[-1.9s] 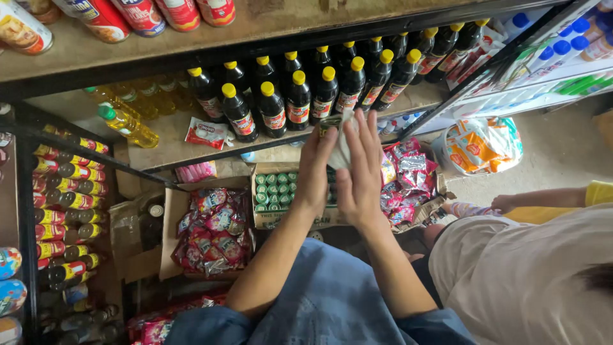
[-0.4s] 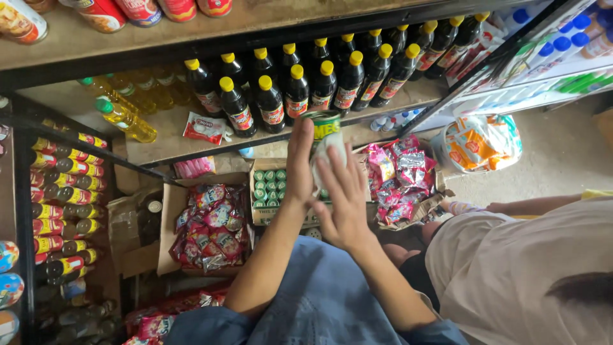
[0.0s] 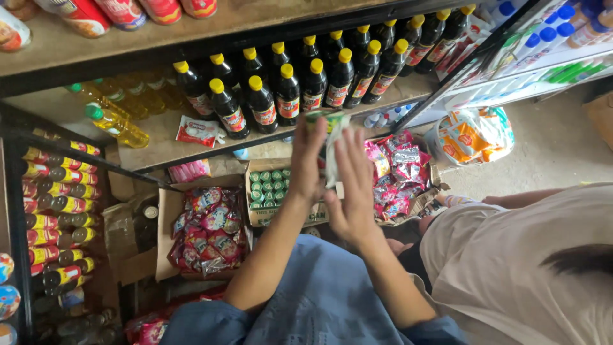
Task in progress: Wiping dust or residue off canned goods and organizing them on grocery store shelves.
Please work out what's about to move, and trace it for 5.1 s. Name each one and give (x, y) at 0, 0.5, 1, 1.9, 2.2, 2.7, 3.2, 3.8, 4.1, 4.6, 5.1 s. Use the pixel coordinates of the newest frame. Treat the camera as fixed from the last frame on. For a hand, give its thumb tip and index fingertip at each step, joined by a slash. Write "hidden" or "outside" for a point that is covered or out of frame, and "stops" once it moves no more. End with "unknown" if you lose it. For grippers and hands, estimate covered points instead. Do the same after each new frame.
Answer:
green sardine can: (326, 134) (307, 137) (312, 132) (302, 129) (319, 134) (315, 128) (310, 126) (317, 146) (315, 154) (312, 148) (321, 139)
white wiping tissue: (333, 153) (317, 161) (322, 162) (312, 165) (332, 143) (319, 147) (328, 153) (340, 144) (326, 151) (321, 144) (330, 158)
left hand: (333, 121)/(327, 105) (296, 125)/(301, 116) (307, 121)/(307, 108) (300, 119)/(299, 102) (332, 129)/(336, 110) (307, 121)/(323, 124) (314, 119)/(313, 98) (347, 149)/(318, 112) (340, 150)/(331, 114) (336, 140)/(327, 122) (345, 139)/(326, 115)
right hand: (327, 197)/(336, 143) (314, 207)/(319, 158) (314, 205)/(323, 157) (309, 203)/(316, 155) (328, 178)/(344, 126) (317, 186)/(325, 135) (325, 180)/(338, 143) (356, 146)/(339, 135) (337, 160)/(313, 158) (335, 151)/(313, 151) (345, 155)/(324, 152)

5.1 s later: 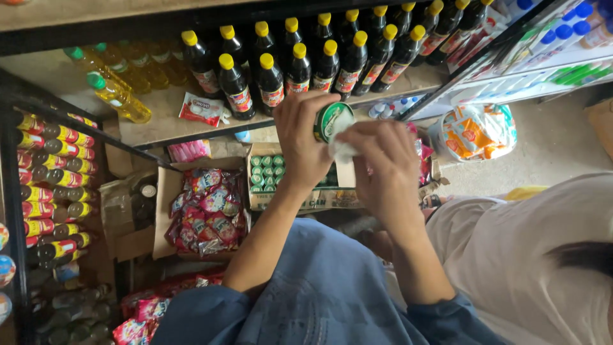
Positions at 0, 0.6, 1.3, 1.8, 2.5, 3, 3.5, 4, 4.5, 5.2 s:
green sardine can: (333, 123) (340, 133) (337, 130) (338, 137) (336, 140) (311, 127) (322, 128) (325, 124) (324, 135) (331, 116)
white wiping tissue: (342, 144) (354, 130) (357, 130) (353, 133) (348, 137) (382, 126) (341, 124) (324, 133) (335, 132) (327, 127)
left hand: (359, 124)/(341, 97) (349, 131)/(350, 107) (347, 133)/(348, 105) (353, 137)/(348, 114) (347, 144)/(346, 117) (333, 117)/(310, 98) (292, 99)/(321, 111) (307, 98)/(331, 113) (307, 109)/(323, 119) (312, 89)/(338, 103)
right hand: (358, 141)/(337, 137) (369, 132)/(354, 127) (371, 133)/(361, 129) (366, 134)/(362, 132) (354, 138)/(350, 133) (391, 136)/(381, 125) (351, 135)/(332, 133) (331, 141)/(317, 144) (344, 127)/(332, 138) (334, 126)/(325, 138)

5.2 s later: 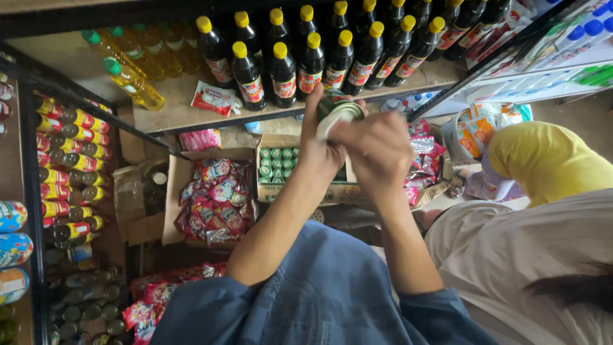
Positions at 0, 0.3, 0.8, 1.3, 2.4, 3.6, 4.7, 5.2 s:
white wiping tissue: (332, 123) (334, 116) (348, 117) (328, 124) (345, 118) (346, 115) (343, 114) (327, 126)
left hand: (320, 86)/(346, 100) (320, 84)/(344, 97) (322, 85)/(341, 97) (317, 87)/(345, 101) (317, 89)/(337, 103) (315, 89)/(334, 101) (309, 87)/(329, 99) (321, 83)/(349, 101)
right hand: (340, 122)/(330, 134) (347, 112)/(336, 122) (354, 118)/(344, 128) (332, 130)/(323, 137) (350, 119)/(340, 127) (354, 114)/(346, 121) (353, 116)/(342, 122) (338, 129)/(330, 135)

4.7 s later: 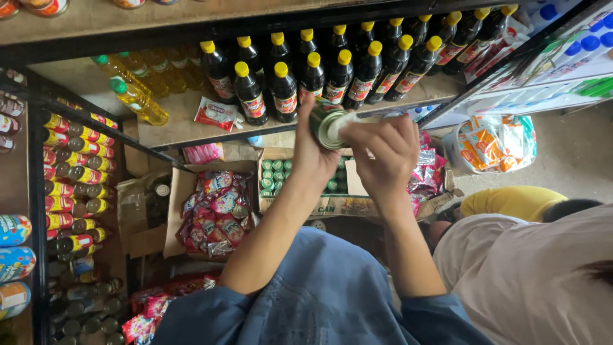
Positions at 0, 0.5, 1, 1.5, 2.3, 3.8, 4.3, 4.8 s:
green sardine can: (330, 126) (340, 117) (331, 120) (337, 110) outside hidden hidden hidden
white wiping tissue: (344, 123) (328, 135) (344, 119) (329, 130) outside hidden (304, 128) (305, 185)
left hand: (310, 96)/(330, 107) (322, 92)/(349, 110) (313, 93)/(334, 105) (318, 85)/(343, 95) outside outside (302, 135)/(302, 122) (281, 180)/(280, 174)
right hand: (353, 124)/(342, 131) (339, 137)/(331, 143) (353, 120)/(348, 125) (338, 132)/(330, 134) outside outside (304, 135)/(300, 116) (305, 190)/(306, 179)

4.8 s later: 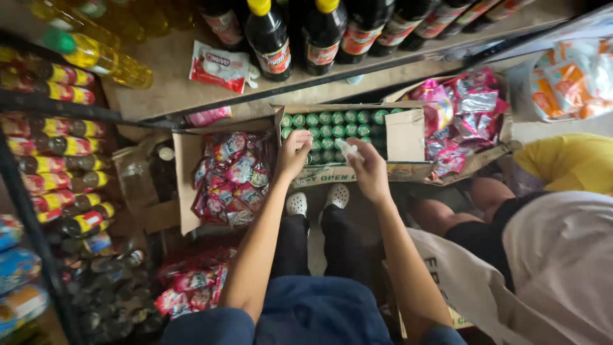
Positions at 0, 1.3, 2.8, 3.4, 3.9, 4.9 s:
white wiping tissue: (347, 149) (335, 149) (377, 114) (396, 95) (421, 82) (416, 81)
green sardine can: hidden (302, 131) (369, 92) (384, 112) (400, 122) (394, 120)
left hand: (311, 140)/(309, 132) (309, 139)/(298, 126) (352, 80)/(342, 50) (366, 79)/(371, 51) (386, 98)/(393, 72) (383, 94)/(390, 70)
right hand: (348, 156)/(348, 142) (337, 153)/(336, 142) (350, 213)/(365, 134) (379, 178)/(392, 102) (404, 163)/(421, 84) (389, 168)/(407, 85)

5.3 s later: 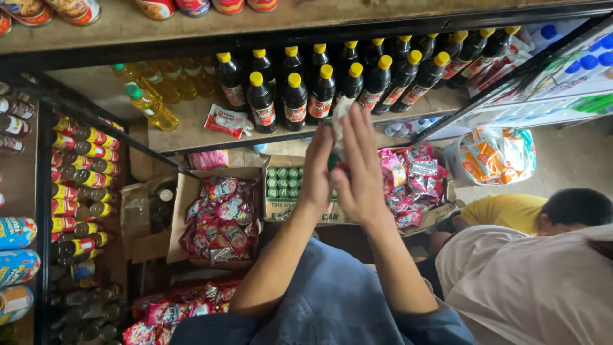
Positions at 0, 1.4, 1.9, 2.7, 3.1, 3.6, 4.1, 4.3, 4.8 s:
white wiping tissue: (341, 117) (338, 143) (328, 155) (353, 135) (352, 138) (352, 139) (337, 144) (324, 166) (316, 172)
green sardine can: (334, 149) (333, 145) (328, 132) (349, 154) (346, 151) (342, 144) (332, 149) (329, 135) (316, 129)
left hand: (331, 129)/(341, 117) (327, 130)/(338, 138) (314, 119)/(321, 118) (356, 139)/(364, 119) (345, 133)/(350, 113) (340, 134)/(345, 115) (333, 128)/(346, 111) (313, 126)/(326, 121) (302, 128)/(304, 115)
right hand: (332, 178)/(340, 119) (323, 188)/(336, 134) (316, 207)/(325, 153) (341, 174)/(355, 116) (340, 177)/(355, 119) (340, 173)/(357, 114) (335, 178)/(337, 115) (317, 208)/(322, 155) (309, 204)/(316, 152)

